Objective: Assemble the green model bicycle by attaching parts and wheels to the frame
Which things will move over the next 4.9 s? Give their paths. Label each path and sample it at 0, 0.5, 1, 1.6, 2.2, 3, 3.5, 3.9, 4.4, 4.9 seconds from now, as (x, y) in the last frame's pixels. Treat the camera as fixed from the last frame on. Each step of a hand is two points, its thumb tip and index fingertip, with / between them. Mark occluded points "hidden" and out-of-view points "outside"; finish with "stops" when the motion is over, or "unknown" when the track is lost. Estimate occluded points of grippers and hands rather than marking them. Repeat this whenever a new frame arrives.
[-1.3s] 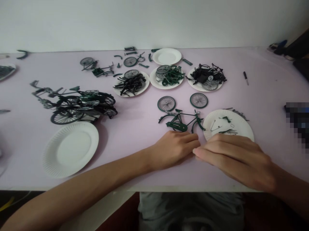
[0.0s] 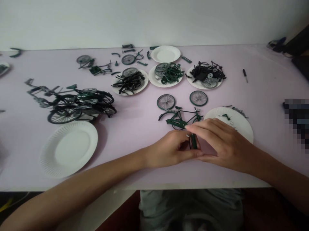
green rear carrier rack: (193, 141) (194, 140) (193, 140) (201, 131) (207, 117) (213, 104) stops
small green pedal crank: (226, 116) (226, 116) (226, 116) (226, 116) (226, 116) (226, 116) (226, 116) (217, 125) (199, 141) (200, 148)
left hand: (204, 155)/(195, 153) (202, 151)/(193, 154) (200, 153)/(191, 153) (194, 154)/(172, 147) (192, 144)/(164, 136) (191, 200)/(166, 161) (186, 180)/(163, 151) (185, 181)/(165, 149) (205, 156)/(181, 149) (206, 154)/(191, 162)
right hand: (192, 150)/(187, 127) (194, 151)/(190, 129) (195, 151)/(190, 127) (200, 138)/(198, 120) (204, 125)/(203, 106) (221, 102)/(225, 84) (225, 120)/(224, 113) unknown

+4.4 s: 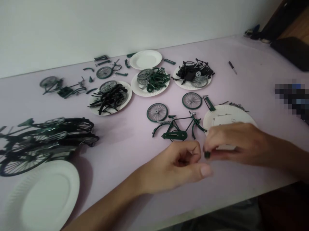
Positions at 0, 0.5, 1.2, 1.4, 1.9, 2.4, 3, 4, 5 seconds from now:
small green pedal crank: (207, 155) (209, 161) (212, 170) (212, 169) (211, 171) (211, 170) (211, 172) (211, 170) hidden
left hand: (222, 179)/(187, 170) (219, 168)/(203, 182) (212, 175)/(206, 185) (212, 175)/(206, 184) (210, 177)/(206, 184) (210, 177)/(206, 185) (210, 178)/(206, 186) (208, 174)/(205, 181) (177, 137)/(179, 137)
right hand: (211, 156)/(209, 155) (219, 161)/(227, 174) (227, 112)/(219, 112) (228, 112)/(219, 113) (229, 113)/(220, 112) (228, 113)/(218, 114) (229, 112)/(222, 113) (229, 115)/(226, 119) (225, 116)/(221, 119)

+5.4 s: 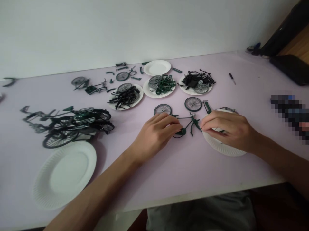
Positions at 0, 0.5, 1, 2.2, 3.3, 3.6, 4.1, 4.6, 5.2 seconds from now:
right hand: (207, 130)/(203, 133) (193, 116)/(191, 121) (194, 117)/(190, 115) (185, 132)/(177, 120) (190, 131)/(192, 134) (192, 128)/(190, 135) (189, 129)/(195, 135) (181, 129)/(196, 125) (181, 128)/(193, 124)

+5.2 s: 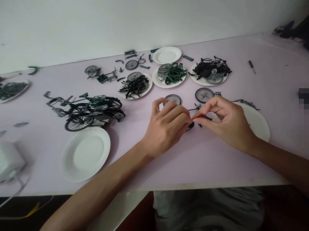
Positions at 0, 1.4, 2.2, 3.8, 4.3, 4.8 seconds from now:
white paper plate with small bicycle parts: (243, 125) (243, 125) (243, 125) (243, 125) (245, 134) (237, 138)
right hand: (193, 120)/(206, 115) (194, 123)/(187, 114) (198, 122)/(183, 119) unknown

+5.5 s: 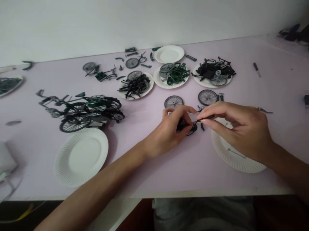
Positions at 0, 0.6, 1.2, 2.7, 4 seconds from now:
thin dark bicycle part: (205, 119) (202, 117) (202, 119) (196, 119) (195, 120)
left hand: (188, 126)/(195, 114) (188, 126)/(195, 114) (188, 126)/(195, 116) (190, 125)/(195, 118) (190, 125)/(192, 120)
right hand: (206, 119)/(202, 122) (203, 116)/(198, 118) (201, 121)/(196, 122) (192, 122)/(194, 122) (197, 122)/(181, 115)

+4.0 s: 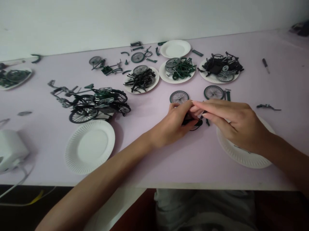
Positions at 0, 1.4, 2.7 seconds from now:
left hand: (195, 120)/(198, 115) (197, 120)/(199, 117) (199, 127)/(204, 119)
right hand: (205, 116)/(189, 107) (198, 117)/(204, 117) (207, 130)/(194, 126)

